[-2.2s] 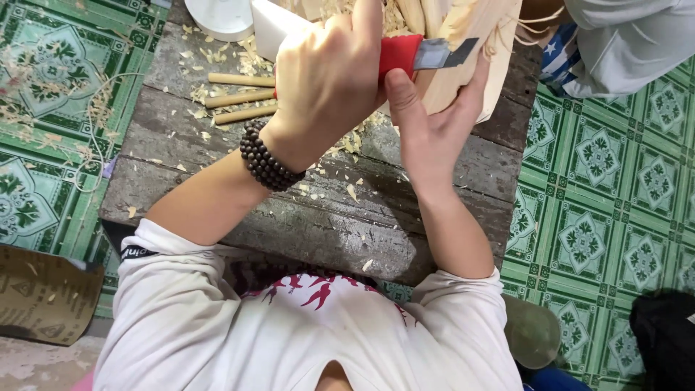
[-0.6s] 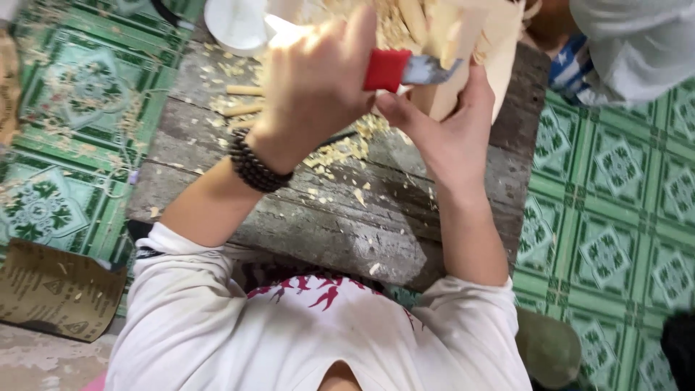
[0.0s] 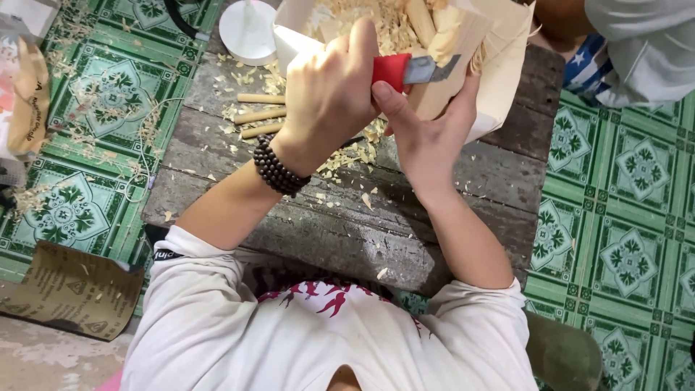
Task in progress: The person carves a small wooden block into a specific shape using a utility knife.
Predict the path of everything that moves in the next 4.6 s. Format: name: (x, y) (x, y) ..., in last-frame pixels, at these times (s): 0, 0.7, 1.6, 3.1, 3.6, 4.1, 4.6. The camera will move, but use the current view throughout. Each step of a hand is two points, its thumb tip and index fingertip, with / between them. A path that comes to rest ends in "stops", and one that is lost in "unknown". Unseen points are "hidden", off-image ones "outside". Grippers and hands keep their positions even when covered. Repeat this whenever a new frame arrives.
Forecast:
red utility knife: (391, 71) (396, 63) (397, 88) (402, 63) (393, 67) (390, 79) (388, 71)
pale carved wooden block: (447, 60) (449, 65) (477, 74) (458, 68) stops
left hand: (381, 54)/(361, 46) (386, 58)/(373, 34) (389, 94)/(383, 65) (384, 72)/(373, 45) (384, 79)/(385, 40) (374, 89)/(374, 60) (377, 78)/(377, 53)
right hand: (378, 86)/(428, 54) (386, 79)/(444, 39) (396, 119)/(454, 58) (400, 80)/(462, 40) (394, 96)/(441, 51) (411, 105)/(452, 40) (431, 93)/(486, 26)

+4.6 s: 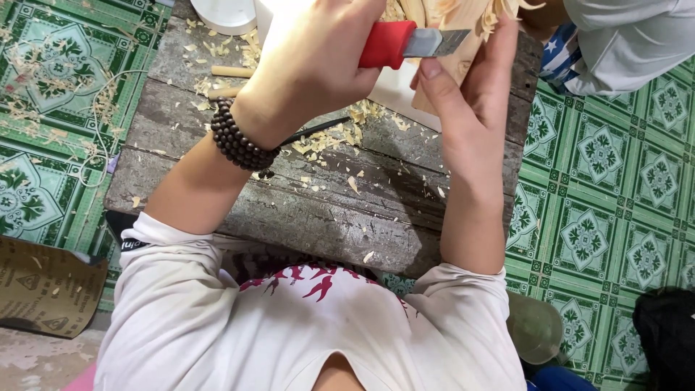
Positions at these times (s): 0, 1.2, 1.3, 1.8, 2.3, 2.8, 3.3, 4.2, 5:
red utility knife: (387, 43) (400, 77) (401, 80) (413, 84) (405, 73) (399, 70) (401, 67) (405, 63) (405, 56)
pale carved wooden block: (456, 49) (482, 46) (484, 46) (495, 44) (482, 41) (475, 40) (481, 42) (471, 41) (474, 33)
left hand: (374, 51)/(376, 23) (382, 77)/(372, 38) (379, 76)/(370, 43) (392, 71)/(374, 48) (387, 62)/(368, 43) (381, 64)/(358, 46) (390, 59)/(362, 38) (380, 63)/(369, 42) (379, 68)/(369, 38)
right hand: (430, 71)/outside (425, 75)/(493, 10) (425, 79)/(495, 10) (432, 81)/(510, 7) (438, 94)/(493, 7) (397, 107)/outside (392, 94)/(501, 4) (399, 88)/(498, 3) (400, 79)/(495, 2)

